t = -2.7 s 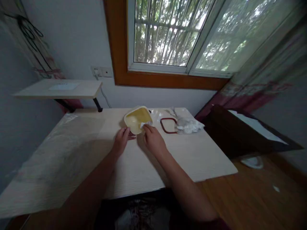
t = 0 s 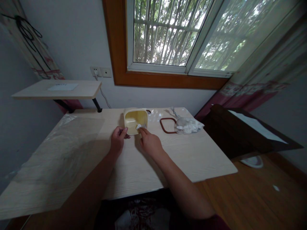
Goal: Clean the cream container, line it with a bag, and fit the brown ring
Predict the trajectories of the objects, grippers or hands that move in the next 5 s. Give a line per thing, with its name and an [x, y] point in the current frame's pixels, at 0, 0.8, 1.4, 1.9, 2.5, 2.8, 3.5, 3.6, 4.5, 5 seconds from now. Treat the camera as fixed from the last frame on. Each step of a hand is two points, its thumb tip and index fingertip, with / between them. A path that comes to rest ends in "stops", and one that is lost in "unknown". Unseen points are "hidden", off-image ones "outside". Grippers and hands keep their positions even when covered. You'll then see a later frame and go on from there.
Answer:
small white wipe: [140, 127] [134, 130] [138, 129] [132, 131] [138, 129] [130, 132] [139, 128] [134, 129] [137, 128] [131, 132]
right hand: [142, 139]/[139, 129] [140, 141]/[134, 130] [138, 141]/[136, 131] [136, 142]/[133, 131] [138, 141]/[135, 131] [133, 141]/[129, 130] [141, 138]/[137, 130] [138, 139]/[134, 131] [137, 134]/[138, 134] [133, 134]/[134, 134]

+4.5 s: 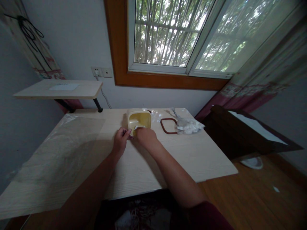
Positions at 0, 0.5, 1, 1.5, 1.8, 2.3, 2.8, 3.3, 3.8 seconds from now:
small white wipe: [137, 128] [131, 132] [136, 128] [131, 133] [131, 133] [135, 124] [131, 128] [134, 123] [139, 123]
right hand: [137, 134]/[138, 134] [134, 134]/[135, 134] [136, 134]/[138, 134] [131, 134]/[135, 133] [133, 132]/[135, 132] [134, 130]/[137, 130] [131, 130]/[133, 129] [131, 129]/[134, 129] [132, 129]/[135, 131]

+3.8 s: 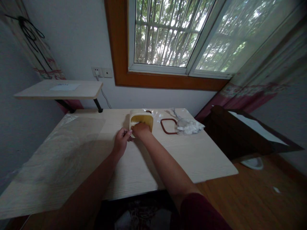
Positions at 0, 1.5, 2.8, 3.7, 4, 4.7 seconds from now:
small white wipe: [139, 123] [141, 131] [134, 133] [136, 133] [144, 130] [141, 131]
right hand: [132, 129]/[135, 131] [143, 142]/[139, 133] [139, 143]/[135, 132] [139, 143]/[135, 133] [146, 141]/[143, 131] [141, 142]/[138, 132]

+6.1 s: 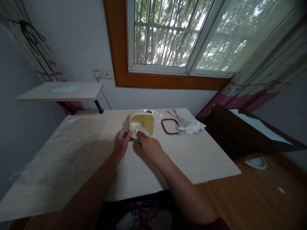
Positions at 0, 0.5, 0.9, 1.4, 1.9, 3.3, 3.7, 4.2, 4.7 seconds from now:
cream plastic container: [142, 124] [140, 123] [138, 121] [136, 120] [135, 124] [139, 124] stops
small white wipe: [141, 132] [134, 134] [136, 131] [143, 126] [143, 124] [135, 132] [142, 129] [143, 131] [132, 134]
left hand: [132, 132]/[130, 135] [132, 131]/[130, 134] [132, 131]/[130, 133] [128, 129]/[127, 132] [124, 127]/[121, 129] [131, 131]/[128, 134] stops
right hand: [139, 143]/[137, 133] [138, 144]/[134, 133] [139, 140]/[136, 132] [144, 134]/[140, 130] [145, 134]/[141, 132] [139, 144]/[135, 132] [147, 139]/[143, 130] [144, 143]/[142, 131] [136, 146]/[132, 133]

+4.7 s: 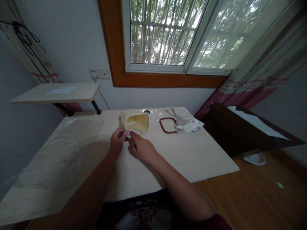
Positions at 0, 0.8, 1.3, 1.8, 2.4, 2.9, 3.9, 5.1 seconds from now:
small white wipe: [130, 134] [130, 134] [133, 131] [132, 132] [134, 131] [130, 132] [134, 129] [125, 132]
right hand: [134, 146]/[130, 133] [132, 147]/[130, 133] [139, 144]/[134, 133] [135, 146]/[132, 133] [139, 140]/[135, 131] [134, 142]/[131, 131] [137, 139]/[135, 129] [131, 141]/[126, 133]

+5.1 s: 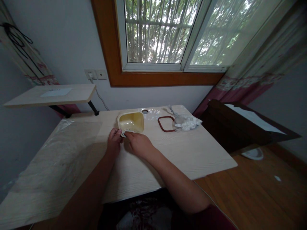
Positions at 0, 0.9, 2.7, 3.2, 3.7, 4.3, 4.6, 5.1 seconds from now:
small white wipe: [123, 133] [123, 133] hidden hidden [130, 123] [124, 125] [124, 128] [136, 132]

